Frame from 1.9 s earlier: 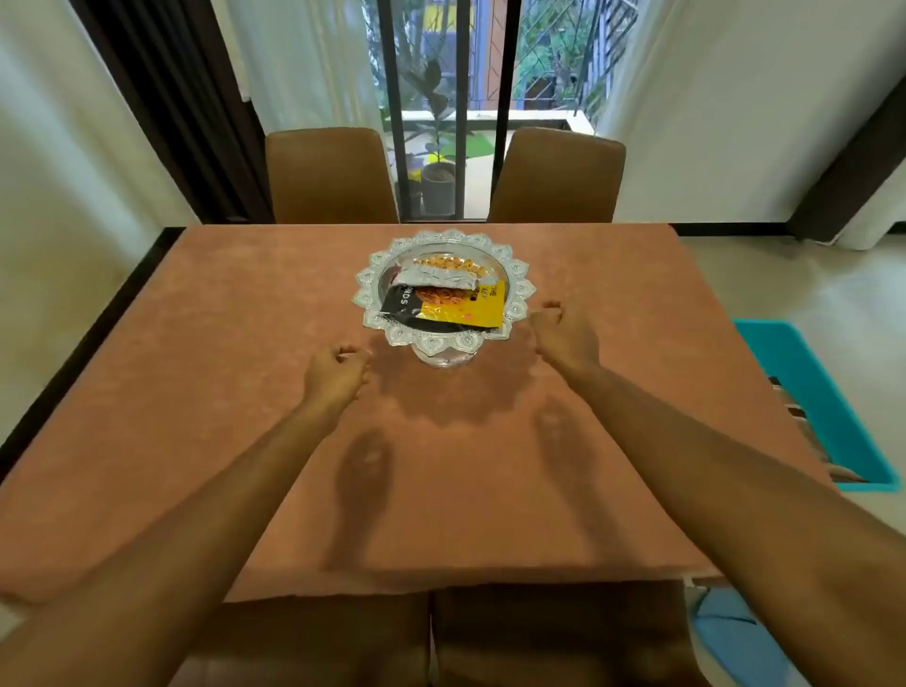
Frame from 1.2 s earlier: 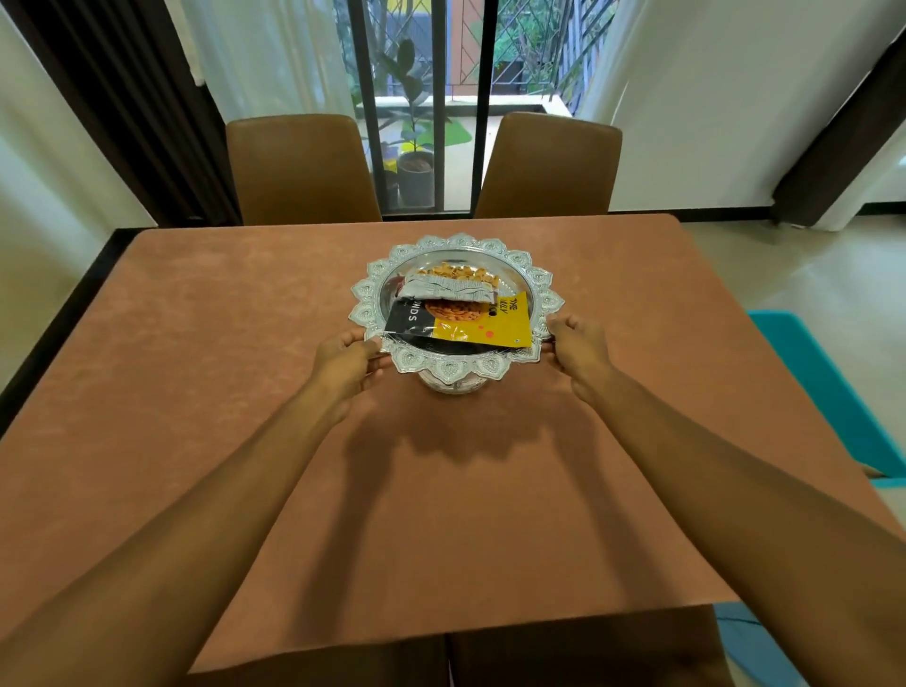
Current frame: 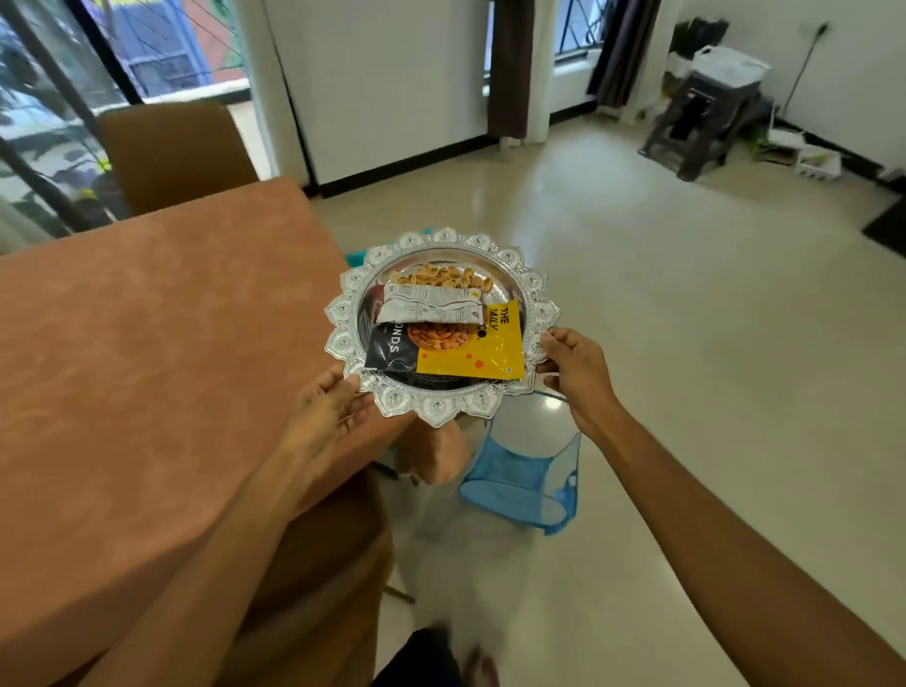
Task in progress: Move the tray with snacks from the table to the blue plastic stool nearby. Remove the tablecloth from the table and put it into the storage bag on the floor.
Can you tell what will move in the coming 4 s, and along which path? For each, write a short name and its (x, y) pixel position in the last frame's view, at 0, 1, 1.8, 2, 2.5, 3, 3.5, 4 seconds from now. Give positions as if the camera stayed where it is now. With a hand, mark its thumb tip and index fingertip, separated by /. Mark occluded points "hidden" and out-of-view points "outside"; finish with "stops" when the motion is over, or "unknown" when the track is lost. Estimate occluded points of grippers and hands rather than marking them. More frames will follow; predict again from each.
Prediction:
silver pedestal tray with snack packets: (443, 327) (486, 241) (399, 227) (396, 244) (396, 251) stops
left hand: (357, 380)/(360, 369) (440, 287)/(434, 280) (374, 269)/(365, 267) (371, 286)/(369, 280) (375, 290)/(372, 293) (396, 306)/(388, 306) (436, 352)/(443, 341) (319, 527)/(289, 516)
right hand: (544, 339)/(536, 340) (540, 250)/(545, 259) (447, 223)/(449, 230) (443, 240)/(442, 246) (444, 251)/(445, 259) (466, 264)/(467, 268) (490, 314)/(489, 317) (369, 396)/(361, 381)

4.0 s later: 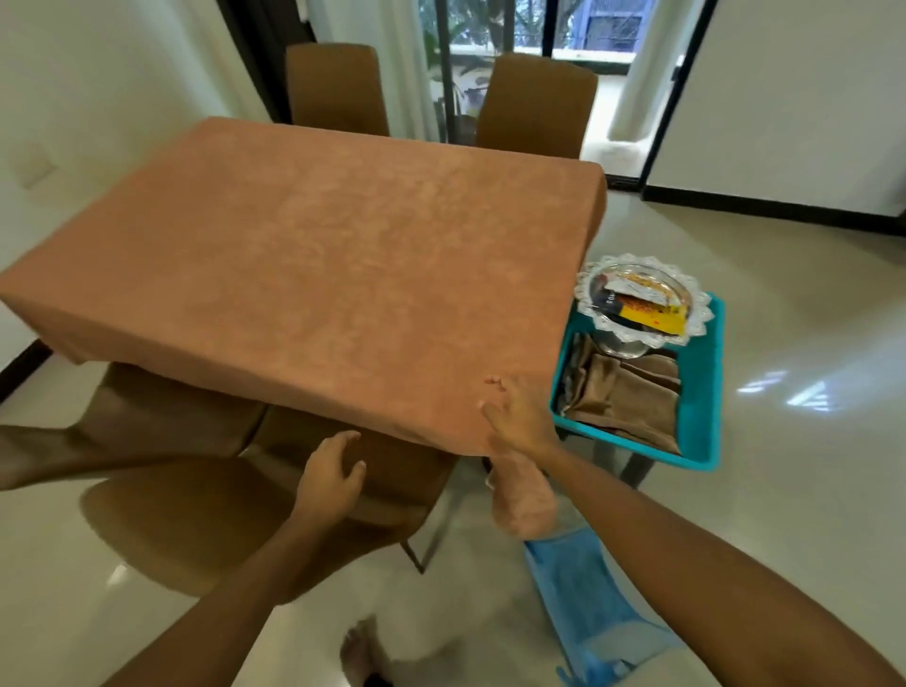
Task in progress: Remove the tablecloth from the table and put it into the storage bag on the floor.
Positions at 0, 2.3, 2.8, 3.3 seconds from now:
orange-brown tablecloth: (347, 255) (323, 258) (356, 272) (349, 274)
left hand: (361, 462)/(355, 434) (120, 276)/(125, 275) (237, 283)/(243, 282) (175, 271)/(171, 262)

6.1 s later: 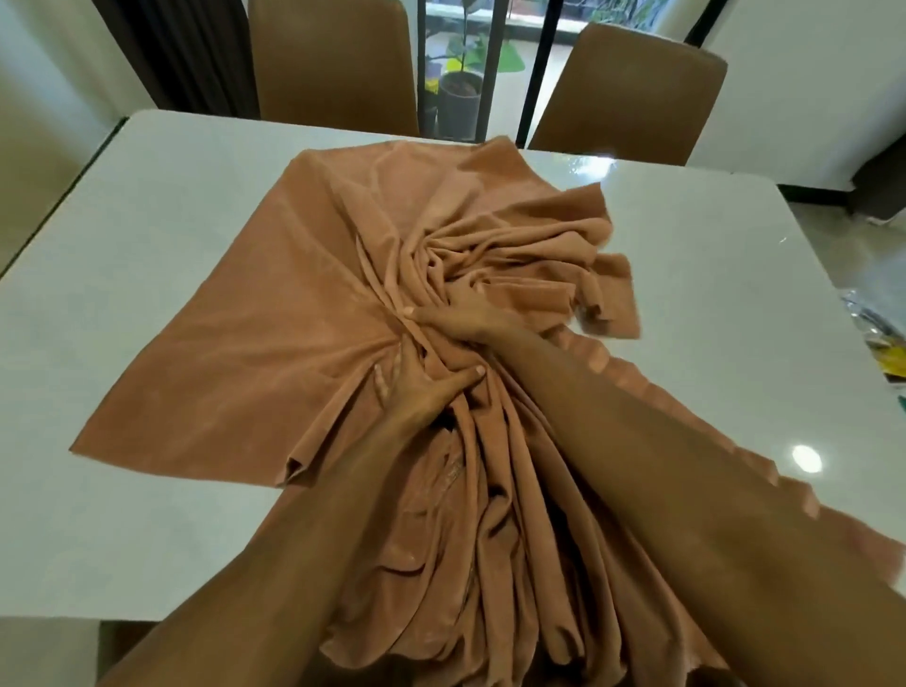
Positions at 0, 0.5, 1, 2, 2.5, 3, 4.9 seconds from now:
orange-brown tablecloth: (432, 347) (418, 358) (429, 396) (444, 369) (449, 364) (456, 358) hidden
left hand: (481, 365)/(413, 323) (444, 387)/(431, 363) (397, 381)/(401, 344) (452, 372)/(431, 369) unknown

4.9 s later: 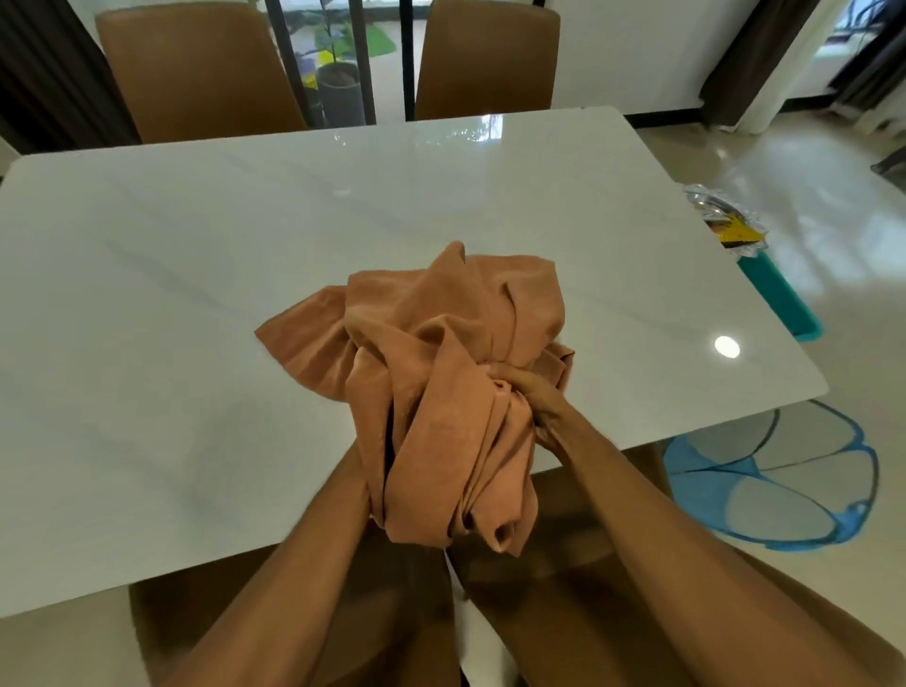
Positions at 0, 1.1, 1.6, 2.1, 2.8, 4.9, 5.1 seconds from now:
orange-brown tablecloth: hidden hidden outside (769, 442) (764, 450) hidden (724, 463)
blue mesh storage bag: (767, 477) (767, 477) (767, 477) (797, 456) (815, 443) (768, 459) (778, 456)

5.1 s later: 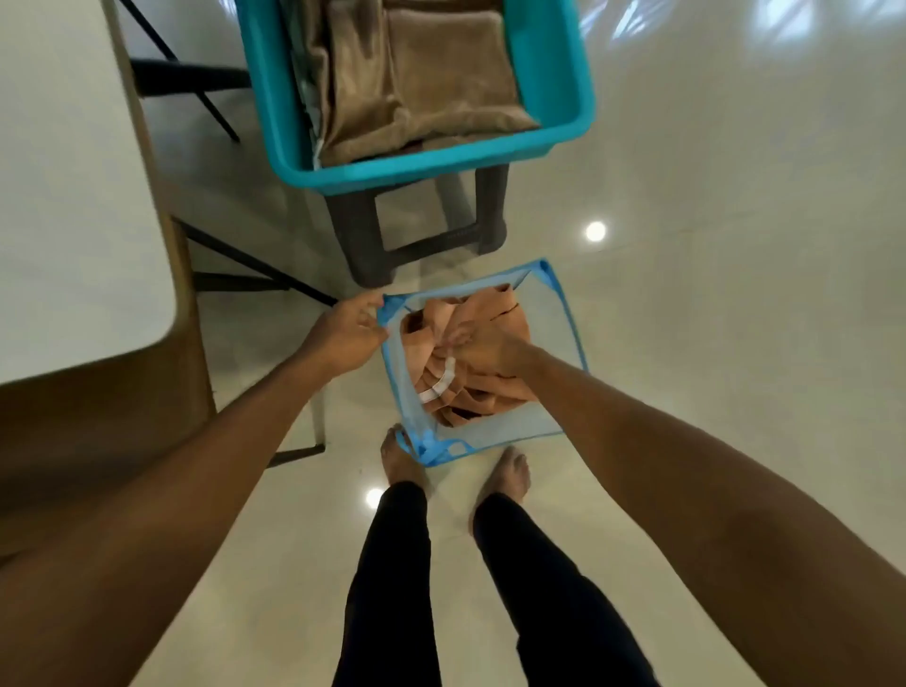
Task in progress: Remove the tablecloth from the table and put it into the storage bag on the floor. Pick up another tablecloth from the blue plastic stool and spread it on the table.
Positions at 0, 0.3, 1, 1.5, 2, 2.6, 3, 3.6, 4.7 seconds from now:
brown and cream leaf-patterned cloth: (413, 78) (413, 78) (413, 78) (417, 115) (410, 76) outside outside outside outside
left hand: (386, 331)/(384, 303) (383, 289)/(392, 268) outside (307, 40)/(279, 92) (333, 55)/(244, 64) (331, 58)/(243, 67) (318, 4)/(296, 26) (9, 215)/(13, 145) outside
right hand: (449, 343)/(451, 349) (516, 302)/(509, 299) outside (464, 66)/(508, 53) (464, 27)/(464, 27) outside outside outside outside

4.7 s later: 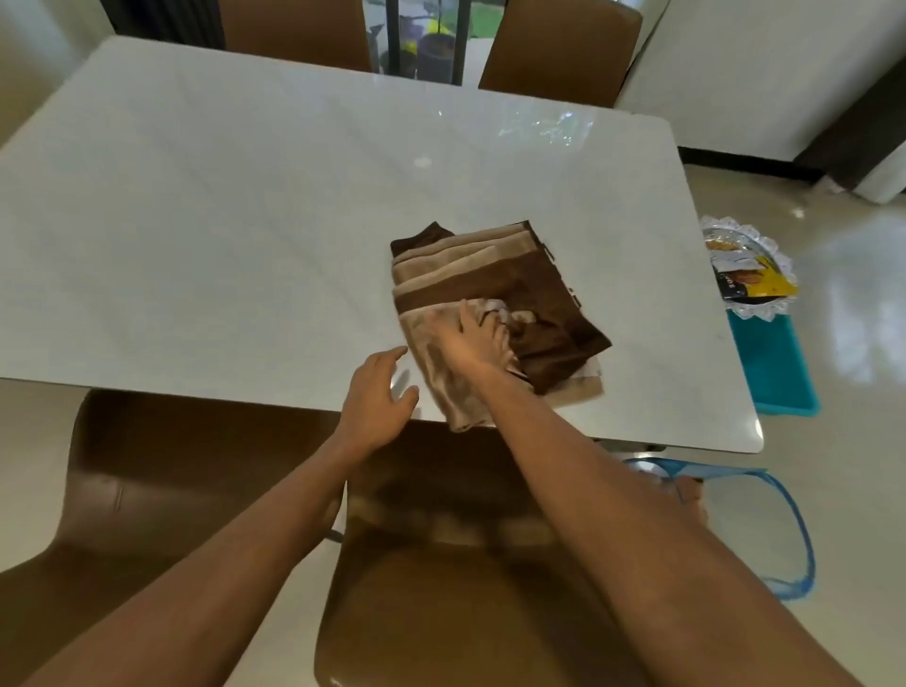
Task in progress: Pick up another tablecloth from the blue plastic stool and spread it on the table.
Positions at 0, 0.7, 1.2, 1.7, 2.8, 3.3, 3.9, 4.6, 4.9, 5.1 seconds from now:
brown and cream leaf-patterned cloth: (488, 319) (462, 287) (351, 254) (324, 257) (437, 231) (438, 224) (357, 227) (333, 245) (325, 244) (337, 245)
left hand: (420, 383)/(407, 346) (474, 389)/(453, 328) (272, 307)/(264, 302) (305, 313)/(296, 280) (492, 338)/(489, 310) (489, 266)/(490, 263) (146, 262)/(153, 269) (378, 341)/(382, 317) (436, 351)/(440, 329) (430, 335)/(439, 335)
right hand: (433, 314)/(472, 305) (536, 300)/(536, 299) (224, 241)/(235, 233) (375, 319)/(397, 300) (531, 309)/(547, 315) (517, 229)/(510, 239) (364, 292)/(389, 263) (486, 319)/(526, 319) (514, 332)/(514, 344) (511, 336)/(512, 348)

